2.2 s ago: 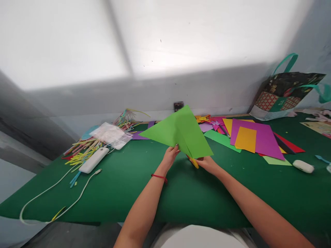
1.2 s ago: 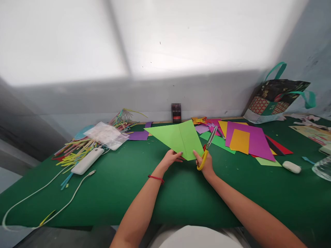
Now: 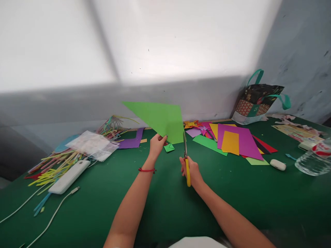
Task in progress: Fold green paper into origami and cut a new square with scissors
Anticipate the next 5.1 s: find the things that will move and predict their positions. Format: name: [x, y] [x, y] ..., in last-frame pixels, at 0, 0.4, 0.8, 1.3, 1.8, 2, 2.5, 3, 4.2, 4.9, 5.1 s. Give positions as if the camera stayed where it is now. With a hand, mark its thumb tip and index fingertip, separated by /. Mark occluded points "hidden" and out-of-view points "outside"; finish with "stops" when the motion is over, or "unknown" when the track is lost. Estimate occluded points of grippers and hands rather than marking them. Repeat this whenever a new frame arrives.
folded green paper sheet: [161, 118] [153, 115] [146, 110] [165, 115] [165, 115] [164, 114] [166, 115] [166, 116] [165, 117] stops
left hand: [168, 136]/[164, 140] [164, 131]/[162, 136] [162, 128]/[161, 133] [172, 134]/[170, 137] [172, 134]/[171, 137] [172, 134]/[171, 137] [172, 135]/[172, 138] [173, 135]/[171, 138] [172, 135]/[170, 138] [169, 132]/[162, 139] [171, 134]/[165, 139]
right hand: [178, 159]/[181, 164] [179, 159]/[178, 166] [177, 161]/[180, 170] [180, 160]/[182, 169] [180, 159]/[182, 168] [180, 159]/[182, 168] [180, 159]/[182, 169] [180, 160]/[182, 169] [179, 160]/[185, 170] stops

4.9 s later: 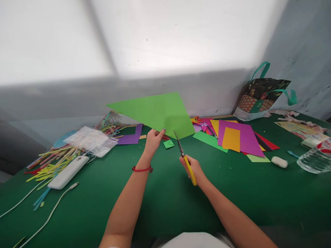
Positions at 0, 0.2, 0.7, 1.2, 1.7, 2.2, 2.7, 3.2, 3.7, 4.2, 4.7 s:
folded green paper sheet: [160, 112] [162, 113] [169, 117] [170, 118] [169, 117] [169, 118] [170, 119] [171, 121] [172, 123] stops
left hand: [167, 128]/[160, 135] [170, 130]/[164, 135] [174, 134]/[172, 137] [177, 135]/[174, 138] [176, 135]/[173, 138] [176, 135]/[174, 138] [167, 129]/[164, 136] [169, 133]/[167, 144] [172, 137]/[173, 142] [172, 140]/[173, 146] [172, 140]/[171, 149]
right hand: [178, 158]/[185, 165] [178, 156]/[184, 164] [181, 154]/[182, 162] [182, 154]/[184, 164] [181, 154]/[185, 164] [180, 155]/[185, 165] [179, 156]/[187, 164] [181, 154]/[180, 162] [184, 153]/[179, 160] stops

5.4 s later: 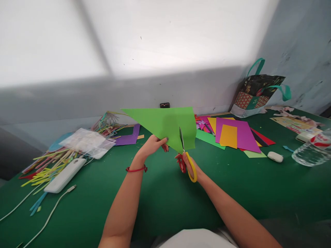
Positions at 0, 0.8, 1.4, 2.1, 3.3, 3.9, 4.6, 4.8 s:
left hand: [169, 139]/[168, 150] [171, 141]/[168, 150] [170, 140]/[167, 150] [170, 141]/[167, 151] [170, 141]/[167, 151] [169, 137]/[167, 149] [166, 133]/[166, 141] [166, 134]/[165, 143]
right hand: [183, 152]/[176, 160] [177, 154]/[179, 161] [178, 153]/[180, 161] [178, 153]/[181, 161] [177, 154]/[182, 162] [178, 153]/[182, 162] [179, 152]/[182, 159] [178, 153]/[181, 159]

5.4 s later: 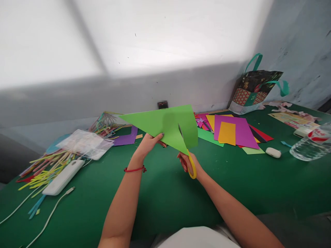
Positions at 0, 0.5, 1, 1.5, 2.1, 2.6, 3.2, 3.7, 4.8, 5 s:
folded green paper sheet: [165, 125] [166, 126] [167, 129] [169, 131] [169, 132] [169, 132] [169, 132] [169, 133] [170, 138] [172, 140]
left hand: [164, 134]/[166, 134] [166, 137]/[167, 144] [169, 140]/[168, 146] [171, 142]/[169, 147] [170, 142]/[169, 147] [170, 142]/[169, 147] [170, 142]/[169, 147] [170, 142]/[169, 146] [165, 141]/[162, 145] [166, 143]/[164, 147]

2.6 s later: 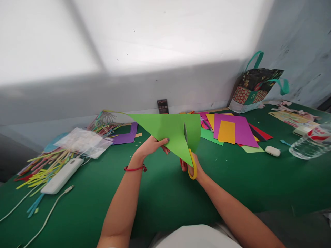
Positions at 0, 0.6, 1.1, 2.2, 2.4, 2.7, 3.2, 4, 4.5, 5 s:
folded green paper sheet: [169, 130] [168, 131] [168, 131] [170, 137] [171, 139] [171, 140] [171, 140] [171, 140] [171, 140] [168, 137]
left hand: [170, 141]/[169, 146] [170, 141]/[169, 145] [170, 140]/[169, 144] [165, 139]/[161, 143] [166, 142]/[163, 145] [166, 143]/[164, 149] [166, 143]/[163, 149] [166, 143]/[164, 149] [167, 144]/[164, 149] [162, 140]/[161, 147]
right hand: [180, 154]/[181, 159] [179, 154]/[182, 159] [179, 152]/[182, 161] [183, 146]/[181, 153] [181, 148]/[181, 153] [181, 149]/[182, 155] [180, 149]/[183, 156] [181, 153]/[183, 158] [181, 153]/[182, 160] [183, 146]/[188, 157]

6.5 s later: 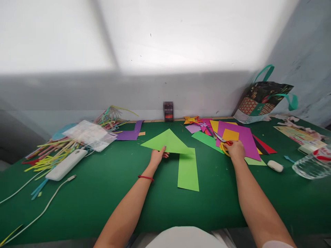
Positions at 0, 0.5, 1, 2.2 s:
folded green paper sheet: [168, 143] [175, 144] [163, 140] [156, 139]
yellow and red scissors: [223, 143] [231, 150] stops
left hand: [166, 146]/[168, 150] [174, 146]/[173, 147] [163, 143]/[163, 146] [157, 140]/[159, 146]
right hand: [224, 143]/[228, 142] [198, 142]/[195, 144] [187, 157]/[187, 146] unknown

